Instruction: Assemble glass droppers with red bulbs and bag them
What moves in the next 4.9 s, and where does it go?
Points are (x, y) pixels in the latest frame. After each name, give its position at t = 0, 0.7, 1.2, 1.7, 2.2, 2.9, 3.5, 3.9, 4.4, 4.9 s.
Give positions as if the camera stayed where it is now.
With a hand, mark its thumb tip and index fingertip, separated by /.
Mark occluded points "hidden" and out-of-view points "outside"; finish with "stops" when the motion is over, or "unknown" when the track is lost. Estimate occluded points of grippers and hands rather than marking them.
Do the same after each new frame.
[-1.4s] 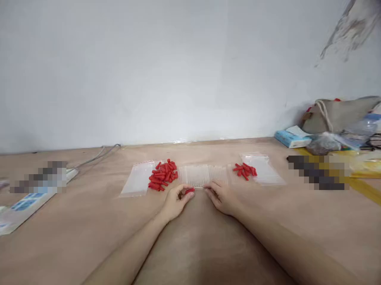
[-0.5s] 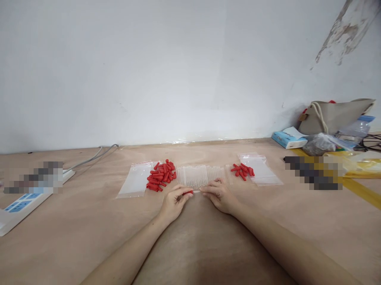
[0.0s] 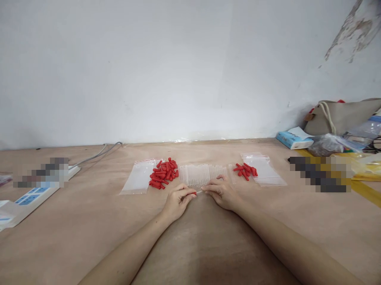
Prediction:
red rubber bulb: (192, 193) (191, 195) (191, 196) (198, 178) (226, 165) stops
glass dropper tube: (200, 192) (201, 193) (201, 194) (208, 182) (230, 173) stops
red rubber bulb: hidden hidden hidden hidden hidden hidden (217, 167) (194, 191) stops
left hand: (195, 194)/(198, 193) (195, 195)/(197, 195) (196, 197)/(197, 196) (192, 191)/(193, 181) (194, 193)/(196, 187) (194, 195)/(197, 191) (194, 192)/(196, 187) stops
right hand: (208, 190)/(202, 190) (208, 192)/(203, 193) (206, 193)/(203, 196) (212, 182)/(212, 185) (229, 169)/(234, 177) (237, 167)/(236, 169) (219, 169)/(215, 165) (199, 188)/(198, 187) (231, 168)/(237, 175) (229, 165)/(237, 174)

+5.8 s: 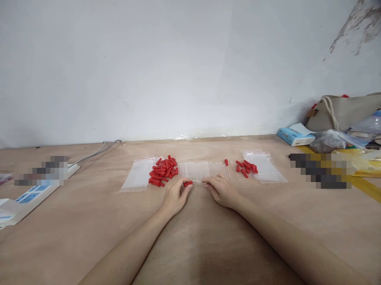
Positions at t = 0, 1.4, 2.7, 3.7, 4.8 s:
red rubber bulb: (188, 183) (192, 192) (233, 162) stops
glass dropper tube: (199, 183) (201, 191) (238, 172) stops
glass dropper tube: hidden hidden hidden (207, 175) (188, 180)
left hand: (191, 186)/(192, 184) (196, 194)/(197, 191) (194, 192)/(198, 192) (193, 186)/(197, 184) (188, 181)/(191, 179)
right hand: (207, 186)/(201, 183) (207, 190)/(200, 192) (234, 166)/(239, 173) (213, 176)/(216, 183) (233, 161)/(230, 160)

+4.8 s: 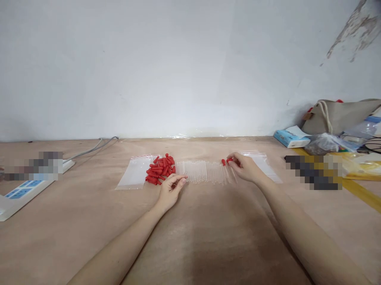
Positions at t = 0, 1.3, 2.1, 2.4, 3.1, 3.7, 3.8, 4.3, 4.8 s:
red rubber bulb: (230, 159) (202, 186) (202, 188) (206, 177) (232, 161) stops
glass dropper tube: (185, 179) (195, 186) (195, 188) (196, 182) hidden hidden hidden hidden (237, 172)
glass dropper tube: hidden hidden hidden hidden hidden (223, 172) (222, 172) (219, 164) (193, 184)
left hand: (185, 180)/(188, 178) (191, 189)/(197, 185) (191, 191)/(198, 185) (191, 190)/(193, 179) (192, 191)/(194, 182) (192, 191)/(194, 184) (192, 190)/(194, 184) (192, 189)/(194, 182) (192, 182)/(196, 182)
right hand: (230, 161)/(227, 160) (201, 187)/(198, 187) (198, 189)/(197, 189) (199, 181)/(202, 171) (229, 163)/(232, 157) (224, 169)/(227, 175) (226, 170)/(228, 176) (221, 167)/(221, 174) (193, 186)/(195, 189)

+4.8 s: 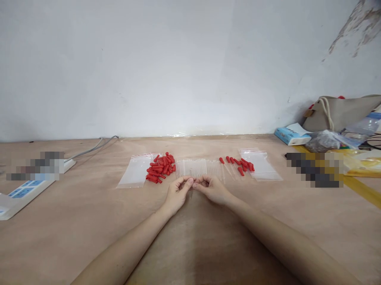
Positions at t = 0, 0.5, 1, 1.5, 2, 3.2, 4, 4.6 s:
red rubber bulb: (240, 171) (241, 170) (233, 163) (202, 177) (202, 179) (202, 186) (214, 162) (230, 160)
glass dropper tube: (193, 182) (185, 176) (189, 177) (192, 178) (193, 181) (195, 186) (205, 173) hidden
left hand: (193, 180)/(196, 180) (186, 179)/(188, 178) (188, 180)/(189, 178) (189, 181)/(190, 179) (190, 183)/(193, 181) (191, 189)/(196, 185) (196, 190)/(199, 179) (196, 190)/(200, 188)
right hand: (193, 184)/(195, 187) (243, 168)/(242, 167) (231, 162)/(232, 159) (201, 181)/(199, 177) (202, 181)/(198, 180) (201, 188)/(197, 187) (211, 165)/(212, 157) (229, 158)/(232, 159)

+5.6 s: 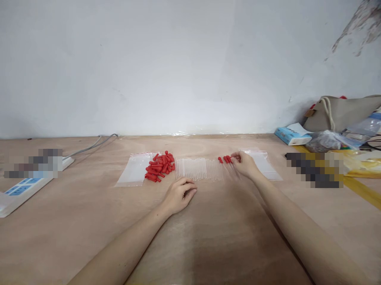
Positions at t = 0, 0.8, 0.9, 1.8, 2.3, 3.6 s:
red rubber bulb: hidden hidden hidden (227, 177) (201, 192) (204, 179)
glass dropper tube: hidden (221, 170) (221, 170) (224, 172) (196, 174) (194, 180)
left hand: (195, 190)/(199, 189) (195, 190)/(199, 189) (195, 190)/(199, 189) (195, 189)/(199, 188) (194, 184)/(196, 175) (188, 183)/(194, 179)
right hand: (233, 159)/(231, 158) (227, 168)/(221, 168) (227, 168)/(222, 169) (222, 170)/(226, 174) (194, 179)/(197, 182) (203, 181)/(199, 180)

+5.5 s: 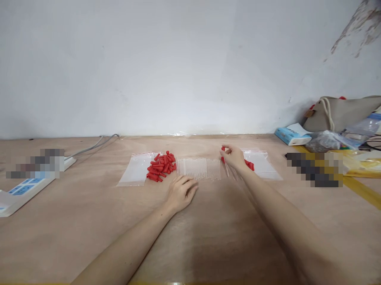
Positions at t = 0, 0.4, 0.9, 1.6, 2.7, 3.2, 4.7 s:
red rubber bulb: (224, 148) (232, 155) (233, 159) stops
glass dropper tube: (226, 164) (231, 166) (237, 169) stops
red rubber bulb: hidden hidden (243, 159) (202, 174) (205, 178) (204, 183) (234, 150)
glass dropper tube: hidden hidden hidden (184, 165) (196, 179) (198, 183) (237, 164)
left hand: (196, 187)/(199, 183) (195, 186)/(198, 183) (187, 178)/(185, 179) (184, 164)/(180, 166) (187, 180)/(196, 178) (187, 183)/(197, 182) (190, 175)/(188, 170)
right hand: (221, 151)/(221, 147) (230, 156)/(230, 155) (244, 161)/(246, 162) (205, 178)/(199, 173) (206, 180)/(200, 176) (205, 184)/(199, 184) (232, 153)/(232, 149)

